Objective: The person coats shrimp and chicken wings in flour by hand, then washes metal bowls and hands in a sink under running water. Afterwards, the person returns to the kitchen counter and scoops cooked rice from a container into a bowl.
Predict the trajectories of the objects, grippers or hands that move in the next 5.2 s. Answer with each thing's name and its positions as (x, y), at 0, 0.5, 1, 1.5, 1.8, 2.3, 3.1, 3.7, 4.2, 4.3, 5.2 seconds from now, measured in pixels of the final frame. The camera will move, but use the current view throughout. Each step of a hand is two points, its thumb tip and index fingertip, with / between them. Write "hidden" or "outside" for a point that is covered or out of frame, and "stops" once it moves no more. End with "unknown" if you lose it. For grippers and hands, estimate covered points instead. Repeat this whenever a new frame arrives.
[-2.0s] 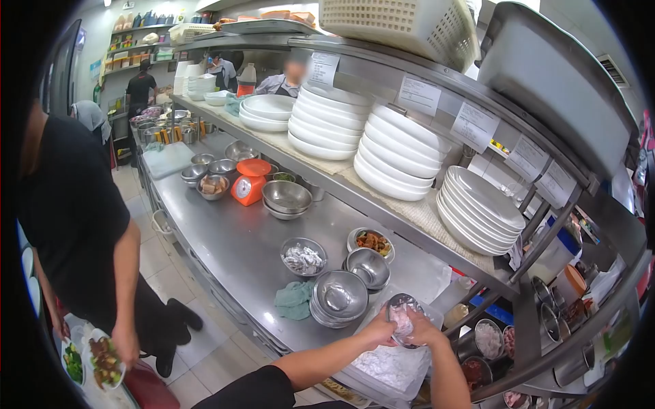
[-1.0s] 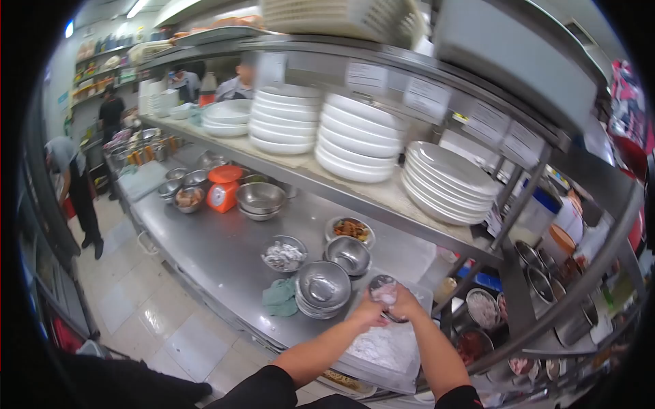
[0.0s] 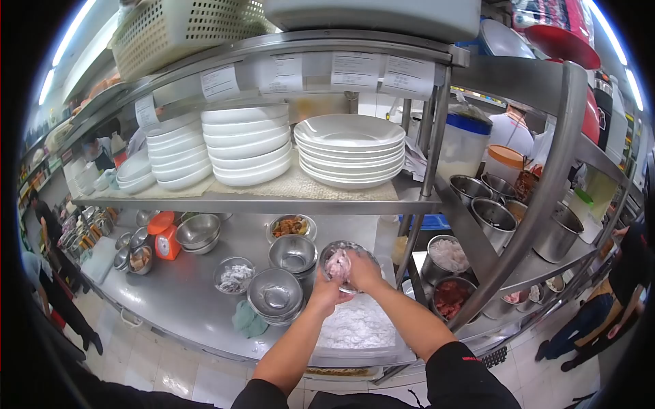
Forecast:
metal bowl of chicken wings: (344, 266) (354, 269) (355, 266) (349, 267) (351, 271) (321, 271) (303, 252) (328, 255) (365, 288) (368, 290) (374, 279)
metal bowl of floured shrimp: (234, 275) (234, 275) (234, 275) (234, 275) (234, 275) (234, 275) (234, 275) (234, 275) (234, 275) (234, 276) (206, 291)
left hand: (342, 279)/(329, 260) (348, 278)/(340, 262) (348, 279)/(340, 260) (345, 279)/(335, 263) (343, 287)/(330, 265) (302, 281)/(302, 262) (284, 259)/(287, 246) (316, 257)/(316, 251) (214, 258)/(203, 254) (213, 269)/(206, 271) (241, 279)/(235, 273)
right hand: (346, 279)/(354, 252) (349, 278)/(349, 255) (347, 281)/(349, 242) (359, 257)/(358, 242) (384, 256)/(387, 251) (370, 257)/(370, 261) (348, 305)/(353, 301) (375, 248)/(378, 237) (384, 294)/(383, 296) (386, 296)/(384, 298) (391, 290)/(387, 292)

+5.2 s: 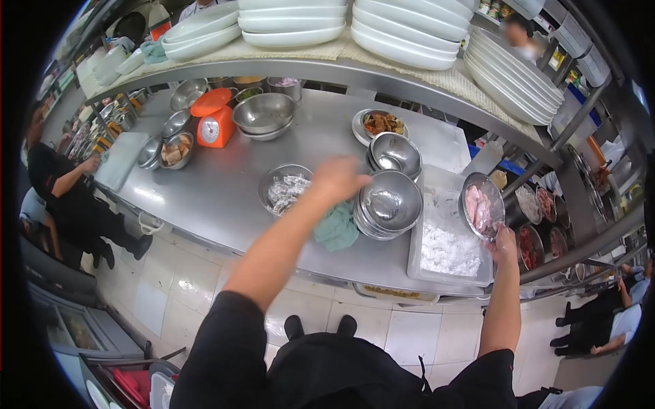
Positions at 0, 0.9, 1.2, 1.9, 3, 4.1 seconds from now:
metal bowl of chicken wings: (482, 207) (486, 197) (487, 196) (493, 197) (135, 197) (100, 219)
metal bowl of floured shrimp: (286, 190) (286, 190) (288, 191) (292, 192) (155, 227) (103, 245)
empty steel mixing bowl: (391, 200) (216, 233) (281, 187) hidden hidden hidden
left hand: (367, 182)/(353, 171) (206, 247)/(205, 245) (256, 206)/(252, 197) (269, 200)/(257, 194) (138, 233)/(140, 219) (102, 253)/(101, 252)
right hand: (496, 223)/(490, 223) (500, 210)/(493, 209) (502, 212)/(496, 211) (510, 212)/(504, 209) (147, 183)/(149, 189) (105, 207)/(106, 212)

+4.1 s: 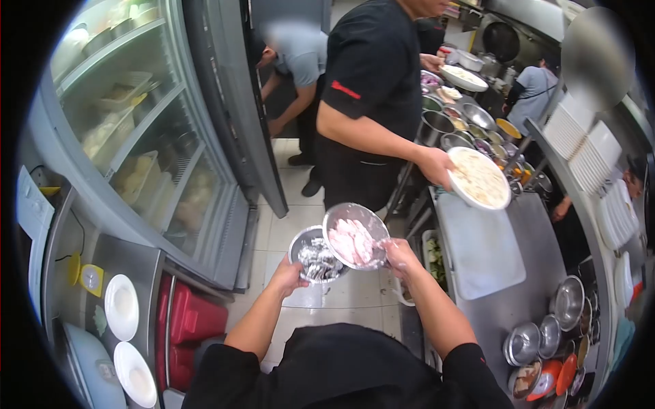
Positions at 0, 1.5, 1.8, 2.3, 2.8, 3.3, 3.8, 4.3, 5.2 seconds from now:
metal bowl of chicken wings: (355, 236) (452, 184) (484, 169) (505, 139) (493, 115) (491, 116) (487, 117) (482, 130) (507, 114)
metal bowl of floured shrimp: (317, 257) (390, 190) (426, 123) (461, 105) (470, 135) stops
white square dish of pale food: hidden (462, 119) (462, 119) (462, 119) (462, 119) (460, 125) (462, 122) (465, 107) (554, 205)
left hand: (304, 264)/(304, 252) (372, 200)/(379, 190) (411, 132)/(416, 128) (449, 104)/(451, 104) (464, 129)/(463, 131) (454, 113)/(454, 115) (457, 110)/(456, 112) (457, 95)/(458, 97) (554, 176)/(554, 184)
right hand: (380, 244)/(373, 247) (459, 211)/(455, 206) (494, 193)/(489, 189) (514, 162)/(510, 161) (502, 135)/(500, 136) (497, 133)/(494, 135) (493, 132)/(490, 136) (487, 140)/(487, 145) (536, 257)/(536, 260)

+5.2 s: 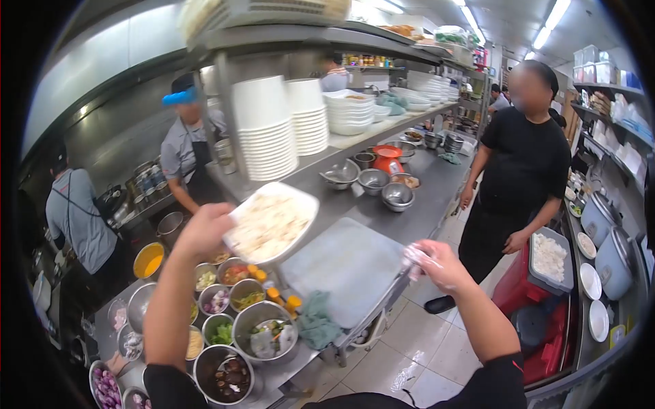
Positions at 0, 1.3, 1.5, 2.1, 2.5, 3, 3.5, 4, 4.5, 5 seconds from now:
white square dish of pale food: (270, 224) (349, 197) (298, 220) (279, 233) (276, 236) (278, 232) (284, 227) (394, 170) (381, 99) (371, 107)
left hand: (232, 223)/(240, 222) (347, 202)/(343, 203) (299, 227)/(296, 227) (276, 245)/(276, 248) (275, 246)/(278, 249) (277, 242)/(278, 246) (285, 237)/(285, 238) (389, 173)/(391, 178) (379, 101)/(376, 104) (371, 105)/(369, 110)
right hand: (413, 257)/(406, 255) (481, 239)/(477, 241) (467, 228)/(466, 231) (452, 217)/(451, 220) (454, 221)/(453, 222) (454, 225)/(453, 226) (454, 219)/(453, 222) (467, 217)/(464, 220) (489, 220)/(486, 223) (493, 227)/(490, 230)

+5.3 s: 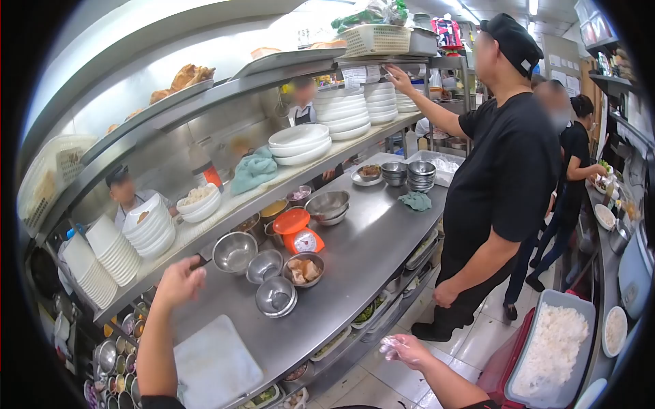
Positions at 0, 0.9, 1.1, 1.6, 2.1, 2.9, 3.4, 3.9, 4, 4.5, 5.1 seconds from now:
left hand: (201, 271)/(197, 262) outside outside unknown
right hand: (388, 343)/(382, 343) (235, 354)/(231, 355) (198, 366)/(194, 365) (128, 381)/(130, 385) unknown

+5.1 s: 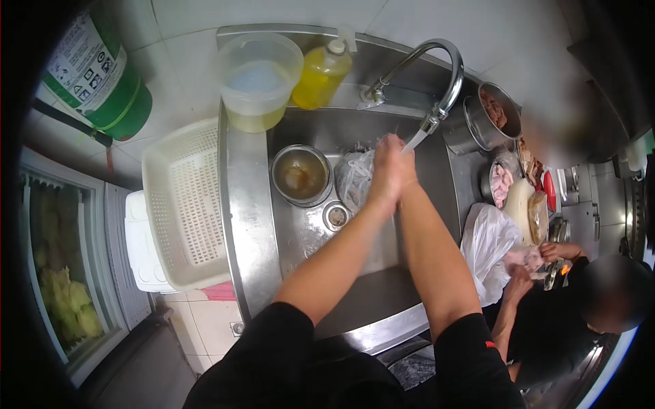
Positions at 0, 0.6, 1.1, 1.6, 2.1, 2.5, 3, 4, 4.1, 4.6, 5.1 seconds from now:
small metal bowl with brown residue: (301, 173) (300, 173) (317, 171) (338, 168) (351, 199) (374, 211) (363, 201) (344, 219) (358, 224) stops
small metal bowl: hidden hidden (298, 170) (298, 170) (298, 170) (298, 170) (298, 170) (298, 170) (298, 170) (333, 161) (352, 194)
blue sponge: (254, 81) (254, 81) (254, 81) (243, 54) (346, 216) (367, 193) (377, 180) (379, 214) (381, 215) (383, 172) hidden
left hand: (382, 133)/(393, 140) (296, 190)/(279, 201) (378, 166)/(374, 150) (329, 188)/(324, 179) (336, 198)/(331, 184) (355, 203)/(350, 185) (346, 219)/(347, 213) (319, 215)/(307, 217) (303, 193)/(286, 199) (334, 168)/(322, 158) (354, 186)/(342, 181)
right hand: (384, 138)/(378, 141) (363, 179)/(359, 180) (316, 114)/(323, 110) (249, 71)/(251, 43) (351, 216)/(344, 199) (371, 199)/(372, 187) (386, 175)/(373, 169) (383, 209)/(380, 211) (384, 210)/(381, 213) (383, 180)/(394, 161) (345, 204)/(348, 191)

